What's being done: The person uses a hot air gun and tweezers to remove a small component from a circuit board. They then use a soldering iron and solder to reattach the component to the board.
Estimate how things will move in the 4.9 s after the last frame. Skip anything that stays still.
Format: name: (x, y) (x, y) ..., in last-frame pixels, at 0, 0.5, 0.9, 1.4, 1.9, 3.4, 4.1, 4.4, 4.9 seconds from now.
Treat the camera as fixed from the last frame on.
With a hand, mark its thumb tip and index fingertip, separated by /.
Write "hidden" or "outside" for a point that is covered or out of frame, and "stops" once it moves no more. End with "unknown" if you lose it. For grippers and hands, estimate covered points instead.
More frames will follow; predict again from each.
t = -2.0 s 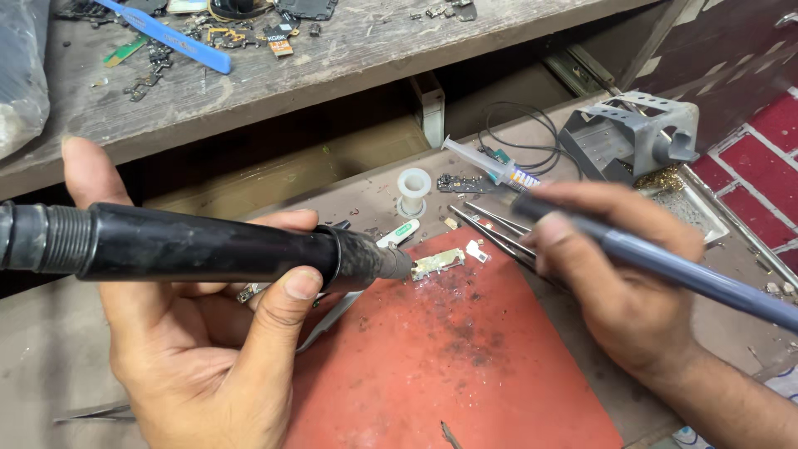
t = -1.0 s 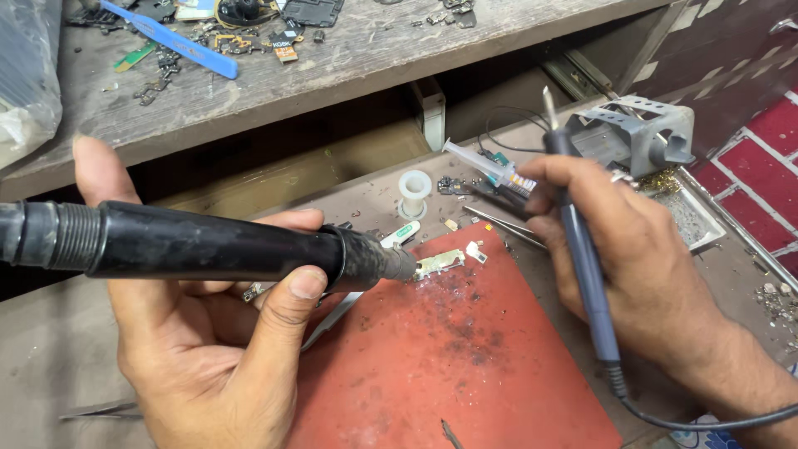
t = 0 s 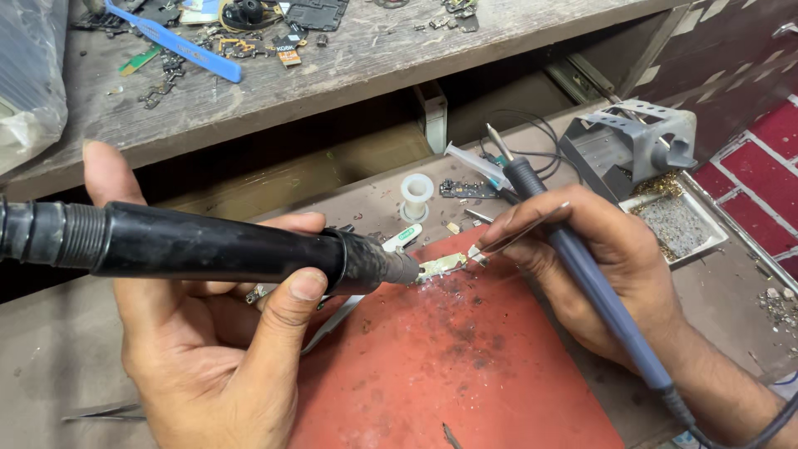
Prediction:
black hot air gun: (218, 248) (181, 243) (196, 246) (194, 245) (203, 250) (173, 246) (180, 249) (183, 247) (176, 245)
blue-grey soldering iron: (583, 268) (630, 259) (611, 252) (589, 275) (597, 262) (609, 261) (568, 263) (555, 287) (588, 291)
dark metal tweezers: (521, 232) (537, 218) (527, 206) (500, 239) (517, 223) (529, 217) (497, 219) (484, 244) (503, 254)
small green circuit board: (443, 266) (448, 293) (448, 290) (441, 290) (444, 285) (452, 275) (450, 276) (447, 275) (440, 270)
left hand: (317, 264)/(96, 169) (292, 258)/(56, 168) (305, 258)/(73, 162) (300, 260)/(70, 166) (304, 261)/(80, 171) (280, 271)/(52, 194) (294, 258)/(52, 170) stops
right hand: (510, 246)/(513, 231) (537, 235)/(535, 207) (527, 221)/(526, 194) (499, 258)/(496, 236) (513, 247)/(512, 221) (520, 237)/(520, 215) (497, 234)/(491, 212) (480, 255)/(474, 235) (501, 274)/(499, 250)

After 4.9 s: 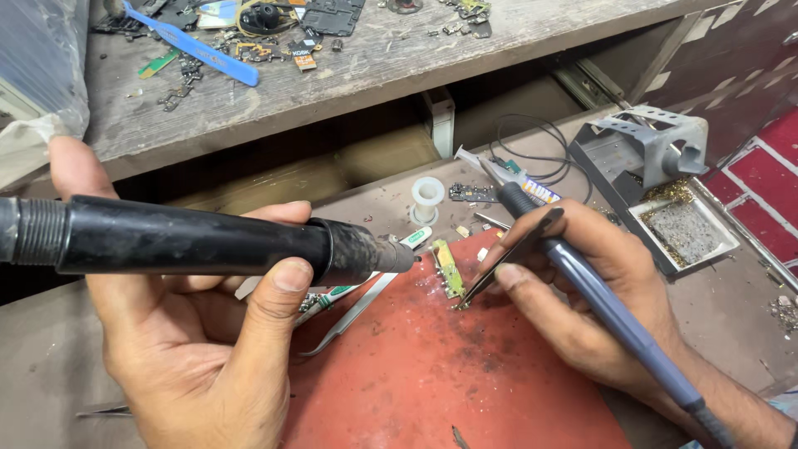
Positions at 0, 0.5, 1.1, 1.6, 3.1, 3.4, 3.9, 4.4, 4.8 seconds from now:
black hot air gun: (193, 242) (202, 241) (204, 242) (207, 241) (207, 239) (212, 238) stops
blue-grey soldering iron: (596, 293) (605, 286) (564, 265) (564, 273) (627, 284) (633, 274) (572, 278) (580, 306) (637, 284)
dark metal tweezers: (511, 256) (521, 252) (494, 226) (497, 234) (545, 253) (554, 235) (503, 245) (520, 269) (556, 244)
left hand: (304, 254)/(71, 163) (309, 251)/(81, 157) (309, 256)/(79, 168) (307, 251)/(88, 161) (315, 247)/(84, 149) (318, 253)/(90, 158) (314, 253)/(91, 161) (321, 251)/(86, 152) (316, 251)/(95, 158)
right hand: (509, 275)/(507, 252) (520, 272)/(519, 248) (492, 241)/(485, 216) (496, 246)/(488, 222) (544, 274)/(543, 244) (548, 256)/(548, 227) (497, 259)/(497, 240) (497, 278)/(503, 263) (553, 260)/(553, 235)

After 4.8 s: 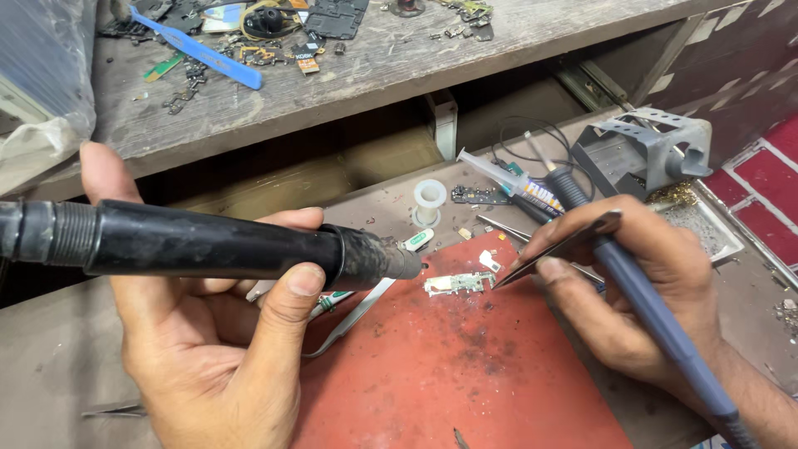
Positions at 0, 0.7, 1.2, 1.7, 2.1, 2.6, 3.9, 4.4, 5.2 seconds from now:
black hot air gun: (216, 246) (221, 248) (225, 247) (233, 249) (250, 250) (253, 251) (262, 252) (261, 251) (274, 254)
blue-grey soldering iron: (638, 289) (642, 270) (607, 281) (632, 274) (661, 254) (637, 282) (624, 298) stops
dark metal tweezers: (557, 248) (564, 229) (541, 242) (518, 242) stops
left hand: (316, 256)/(97, 163) (319, 261)/(108, 170) (320, 263)/(116, 172) (326, 268)/(118, 174) (342, 267)/(141, 168) (340, 273)/(152, 174) (349, 270)/(159, 171) (347, 278)/(162, 183) (365, 264)/(172, 164)
right hand: (554, 265)/(554, 239) (559, 243)/(559, 217) (556, 260)/(534, 211) (562, 241)/(566, 165) (561, 255)/(539, 234) (531, 280)/(520, 257) (511, 303)/(506, 277) stops

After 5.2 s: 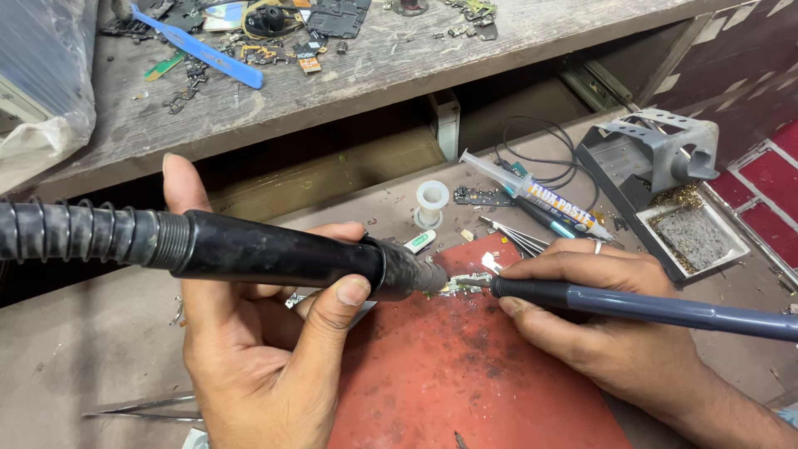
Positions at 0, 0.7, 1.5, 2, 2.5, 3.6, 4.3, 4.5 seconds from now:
blue-grey soldering iron: (630, 306) (629, 302) (644, 303) (637, 279) (631, 291) stops

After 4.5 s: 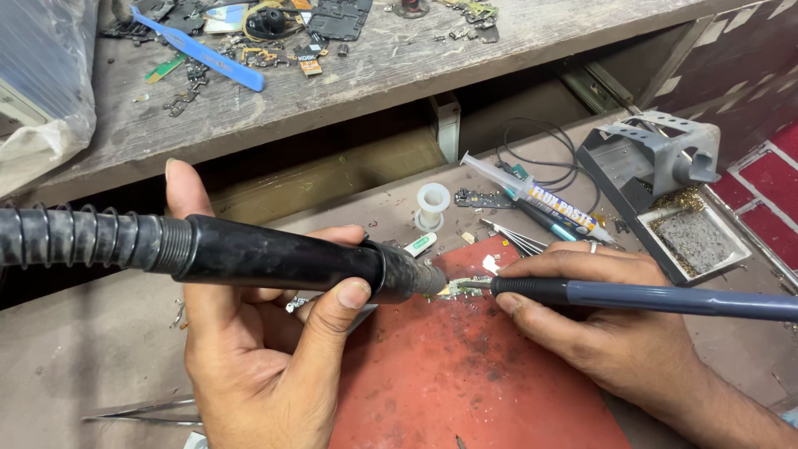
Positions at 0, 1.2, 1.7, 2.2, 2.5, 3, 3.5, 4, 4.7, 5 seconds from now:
black hot air gun: (277, 258) (279, 259) (278, 259) (278, 258) (274, 257) (277, 260) (282, 262) (292, 265) stops
blue-grey soldering iron: (630, 297) (628, 312) (626, 320) (627, 319) (655, 308) (649, 298) (645, 300) stops
left hand: (365, 276)/(177, 178) (367, 277)/(184, 178) (366, 276)/(180, 175) (367, 277)/(182, 176) (362, 271)/(175, 174) (365, 278)/(182, 186) (370, 277)/(184, 177) (373, 284)/(201, 182) stops
right hand: (510, 303)/(506, 278) (516, 310)/(506, 286) (517, 316)/(501, 284) (520, 318)/(502, 287) (545, 301)/(526, 271) (538, 315)/(527, 293) (534, 314)/(525, 292) (531, 311)/(522, 291) (533, 311)/(524, 291) (529, 305)/(520, 285)

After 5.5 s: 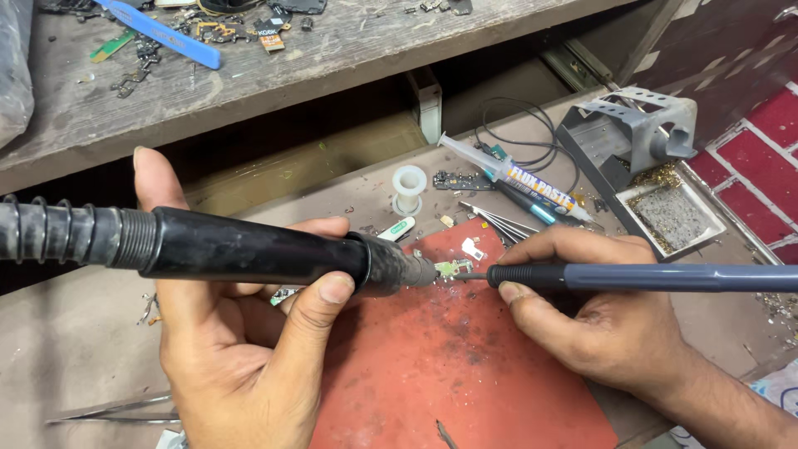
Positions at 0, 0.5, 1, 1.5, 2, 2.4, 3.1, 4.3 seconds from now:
blue-grey soldering iron: (627, 277) (625, 277) (627, 280) (626, 283) (624, 289) (626, 285) (625, 300) (621, 291)
left hand: (348, 268)/(149, 168) (348, 258)/(143, 152) (346, 265)/(144, 165) (344, 275)/(155, 181) (347, 262)/(141, 158) (346, 270)/(148, 174) (345, 271)/(148, 166) (341, 270)/(148, 175)

